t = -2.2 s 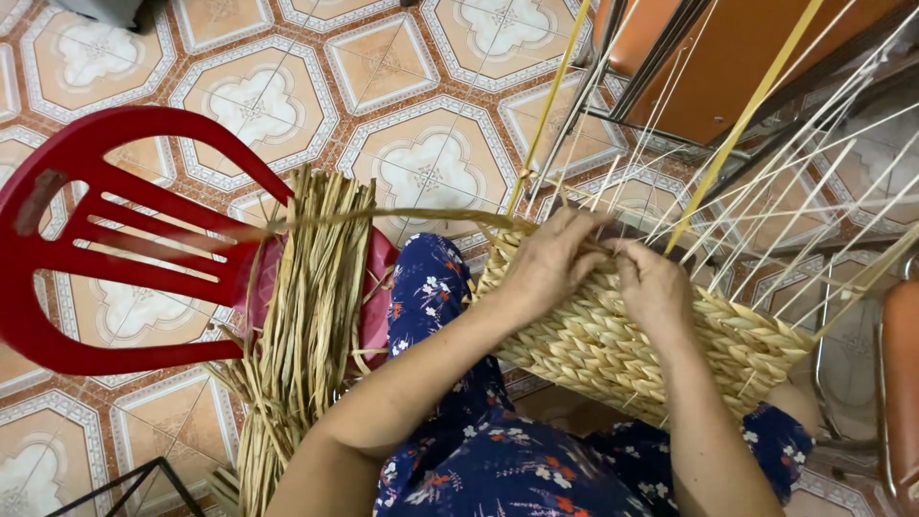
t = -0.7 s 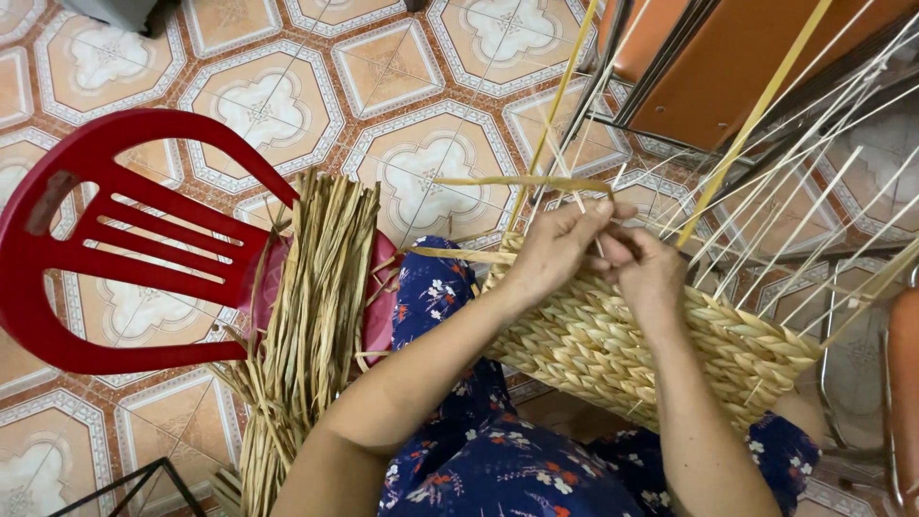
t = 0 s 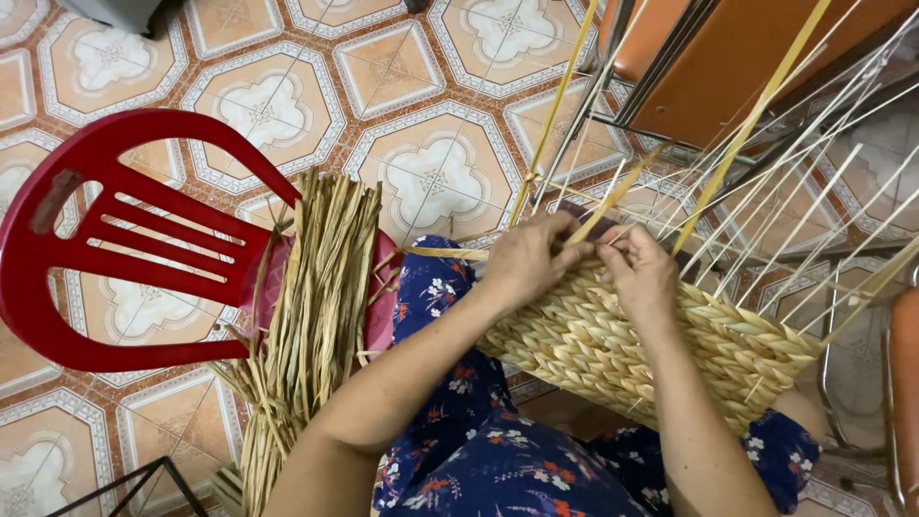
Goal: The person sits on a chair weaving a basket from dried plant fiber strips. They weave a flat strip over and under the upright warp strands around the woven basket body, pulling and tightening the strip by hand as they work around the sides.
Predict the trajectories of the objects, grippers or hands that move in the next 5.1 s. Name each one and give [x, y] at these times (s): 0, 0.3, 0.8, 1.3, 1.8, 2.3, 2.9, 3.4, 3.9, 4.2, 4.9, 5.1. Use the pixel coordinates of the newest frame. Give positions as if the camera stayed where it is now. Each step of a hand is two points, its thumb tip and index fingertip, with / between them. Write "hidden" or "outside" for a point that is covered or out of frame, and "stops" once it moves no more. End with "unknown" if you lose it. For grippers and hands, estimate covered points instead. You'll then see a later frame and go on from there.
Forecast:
flat dried fiber strip: [610, 201] [496, 237] [471, 269] [536, 186] [567, 156] [519, 216] [511, 242] [549, 250] [559, 165] [573, 168] [528, 253] [444, 286]
left hand: [580, 246]/[565, 231] [491, 223]/[486, 226] [563, 256]/[570, 241] [583, 246]/[573, 236] [581, 237]/[573, 240] [585, 259]/[596, 239] [512, 237]/[492, 228] [537, 250]/[535, 234] [569, 242]/[556, 241] [577, 213]/[569, 227] [516, 237]/[516, 218] [541, 257]/[530, 226]
right hand: [603, 248]/[606, 243] [610, 243]/[613, 242] [631, 240]/[628, 236] [591, 246]/[594, 241] [608, 247]/[608, 237] [592, 246]/[585, 244] [593, 239]/[594, 240] [576, 249]/[576, 234] [584, 238]/[581, 239] [588, 237]/[589, 231] [570, 232]/[572, 229] [568, 230]/[572, 227]

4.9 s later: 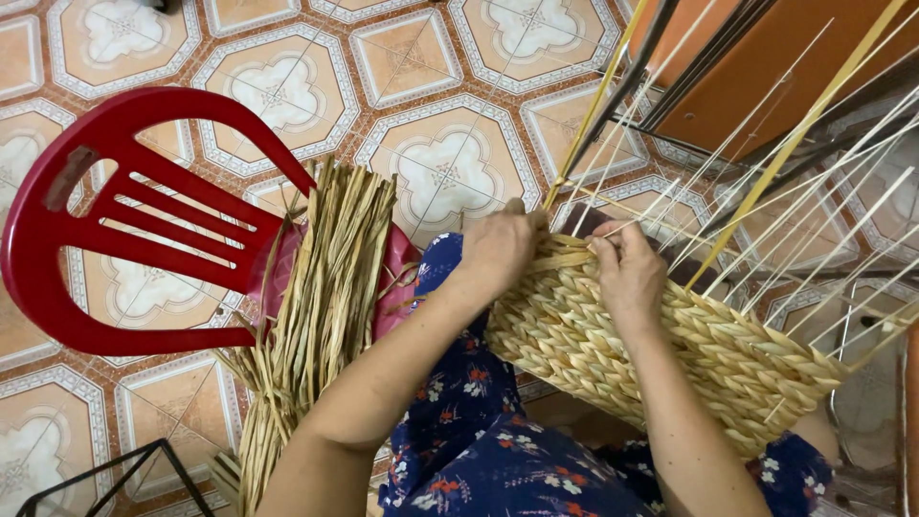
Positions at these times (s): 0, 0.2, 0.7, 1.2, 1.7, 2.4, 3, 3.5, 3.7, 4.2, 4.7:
flat dried fiber strip: [553, 258] [466, 286] [442, 285] [435, 287] [419, 295] [459, 278] [491, 265] stops
thin white warp stick: hidden hidden hidden hidden hidden hidden [917, 439] [827, 368] [815, 341] [768, 296] [760, 309]
thin white warp stick: hidden hidden hidden hidden hidden hidden hidden hidden [800, 348] [804, 338] outside
left hand: [542, 241]/[543, 222] [567, 263]/[559, 231] [579, 242]/[572, 229] [569, 244]/[566, 235] [564, 247]/[563, 235] [560, 254]/[563, 239] [621, 307]/[631, 303] [718, 417]/[716, 415] [702, 403]/[710, 405] [674, 371]/[684, 376] [654, 361]/[667, 347]
right hand: [598, 240]/[599, 237] [595, 238]/[599, 235] [614, 256]/[615, 241] outside outside [915, 501]/outside [785, 461]/[778, 457] [637, 440]/[633, 440] [728, 427]/[719, 408] [800, 341]/[788, 327] outside

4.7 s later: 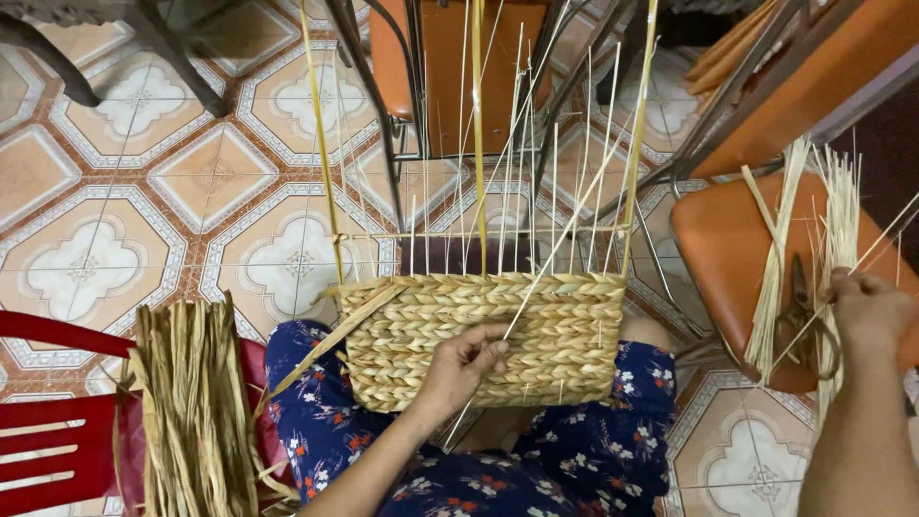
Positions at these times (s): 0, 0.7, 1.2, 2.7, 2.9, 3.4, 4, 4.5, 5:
woven basket panel on frame: [481, 330] [481, 330] [496, 334] [490, 335] [493, 335] [501, 336] [496, 340] [500, 337] [505, 333]
flat dried fiber strip: [337, 333] [337, 333] [305, 374] [296, 351] [290, 336] [352, 245] [283, 307] [297, 334] [335, 282]
thin white warp stick: [546, 269] [489, 335] [452, 194] [356, 202] [348, 199] [353, 178] stops
left hand: [501, 349]/[509, 331] [466, 361]/[483, 347] [380, 315]/[364, 303] [370, 304]/[374, 292] [365, 301]/[356, 296] [373, 288]/[371, 286] [312, 269]/[340, 256] [361, 302]/[342, 289] [317, 309]/[303, 294]
right hand: [840, 277]/[841, 276] [585, 253]/[576, 245] [453, 217]/[440, 215] [400, 252]/[396, 251] [384, 300]/[381, 288] [392, 281]/[392, 275] [396, 277]/[397, 278] [390, 276]/[385, 274] [367, 304]/[362, 293]

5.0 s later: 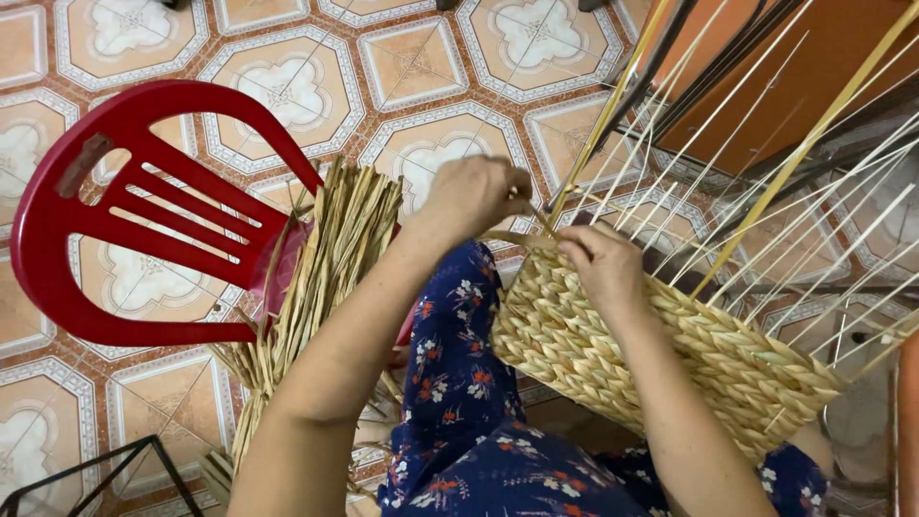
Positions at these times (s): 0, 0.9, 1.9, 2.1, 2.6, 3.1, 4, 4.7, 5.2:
woven basket panel on frame: [663, 352] [657, 348] [646, 342] [649, 341] [646, 353] [651, 347] [658, 351] stops
flat dried fiber strip: [534, 215] [483, 177] [512, 222] [510, 220] [504, 220] [478, 205] [509, 183] [518, 202] [453, 154]
thin white warp stick: [711, 122] [711, 122] [711, 122] [711, 122] [711, 122] [711, 122] [655, 355] [666, 117] [701, 114]
long flat dried fiber strip: hidden hidden [332, 249] [334, 243] [492, 259] [445, 241] [444, 214] [429, 232] [468, 239]
left hand: [531, 234]/[524, 214] [556, 227]/[548, 203] [343, 238]/[328, 240] [335, 236]/[331, 234] [483, 267]/[482, 252] [550, 240]/[551, 228] [561, 243]/[557, 232] [536, 256]/[535, 228] [522, 186]/[501, 169]
right hand: [558, 252]/[556, 239] [571, 237]/[567, 234] [601, 255]/[595, 245] [600, 256]/[594, 245] [568, 268]/[567, 248] [588, 239]/[590, 221] [573, 267]/[579, 267] [583, 226]/[588, 227] [554, 232]/[560, 232]

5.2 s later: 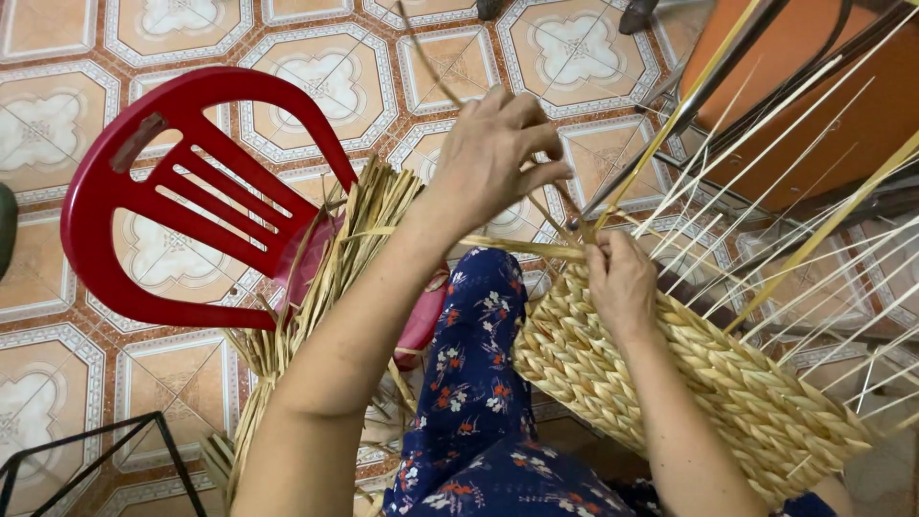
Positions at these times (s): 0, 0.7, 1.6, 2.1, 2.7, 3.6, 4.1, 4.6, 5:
flat dried fiber strip: [495, 158] [613, 130] [561, 230] [542, 223] [511, 210] [523, 215] [527, 215] [535, 214] [528, 210]
long flat dried fiber strip: [495, 244] [461, 259] [465, 284] [469, 279] [469, 279] [515, 163] [623, 223] [663, 224] [615, 230]
left hand: [566, 198]/[546, 179] [596, 219]/[618, 218] [550, 224]/[565, 225] [504, 181]/[510, 190] [535, 301]/[523, 305] [574, 241]/[575, 237] [589, 237]/[597, 247] [588, 242]/[599, 243] [583, 234]/[589, 247]
right hand: [586, 246]/[592, 246] [604, 237]/[604, 235] [621, 241]/[613, 229] [611, 230]/[605, 221] [566, 238]/[563, 240] [583, 229]/[575, 208] [623, 240]/[628, 237] [613, 247]/[624, 242] [608, 265]/[613, 237]

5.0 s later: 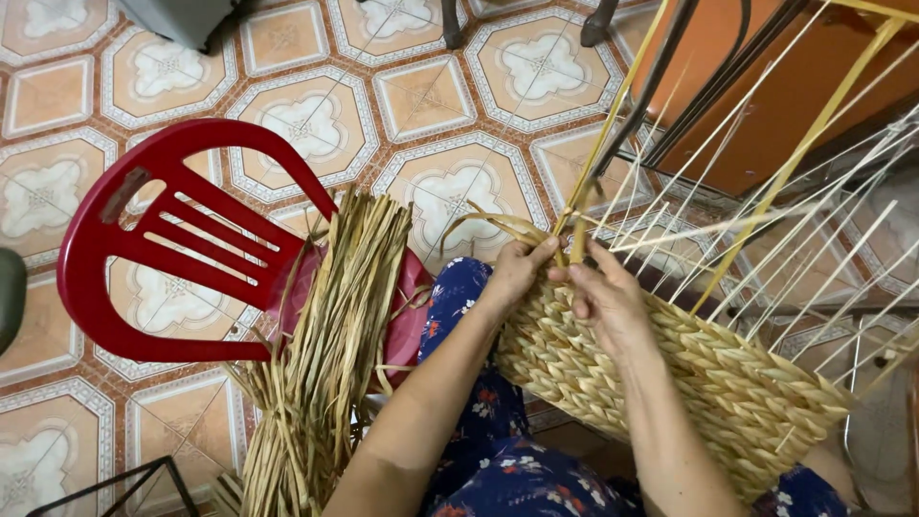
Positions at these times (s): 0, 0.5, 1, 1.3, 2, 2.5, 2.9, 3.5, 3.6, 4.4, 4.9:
flat dried fiber strip: [500, 221] [507, 232] [511, 292] [537, 286] [612, 248] [610, 272] [588, 266] [594, 295] [594, 295] [605, 334] [605, 334]
long flat dried fiber strip: [580, 230] [675, 380] [558, 400] [554, 427] [529, 438] [547, 439] [542, 425] [750, 281] [765, 236] [637, 291] [640, 290]
left hand: [554, 238]/[563, 250] [553, 241]/[548, 223] [558, 251]/[564, 238] [568, 246]/[568, 235] [574, 228]/[572, 241] [585, 261]/[576, 258] [580, 233]/[582, 237] [588, 252]/[581, 249] [586, 248]/[585, 245] [593, 262]/[593, 262] [587, 248]/[586, 238]
right hand: [577, 264]/[580, 237] [647, 377]/[641, 373] [594, 422]/[574, 420] [594, 294]/[601, 262] [571, 267]/[566, 269] [608, 284]/[628, 269] [567, 321]/[568, 292] [632, 262]/[619, 253] [613, 262]/[604, 272] [645, 304]/[660, 282] [631, 307]/[658, 298]

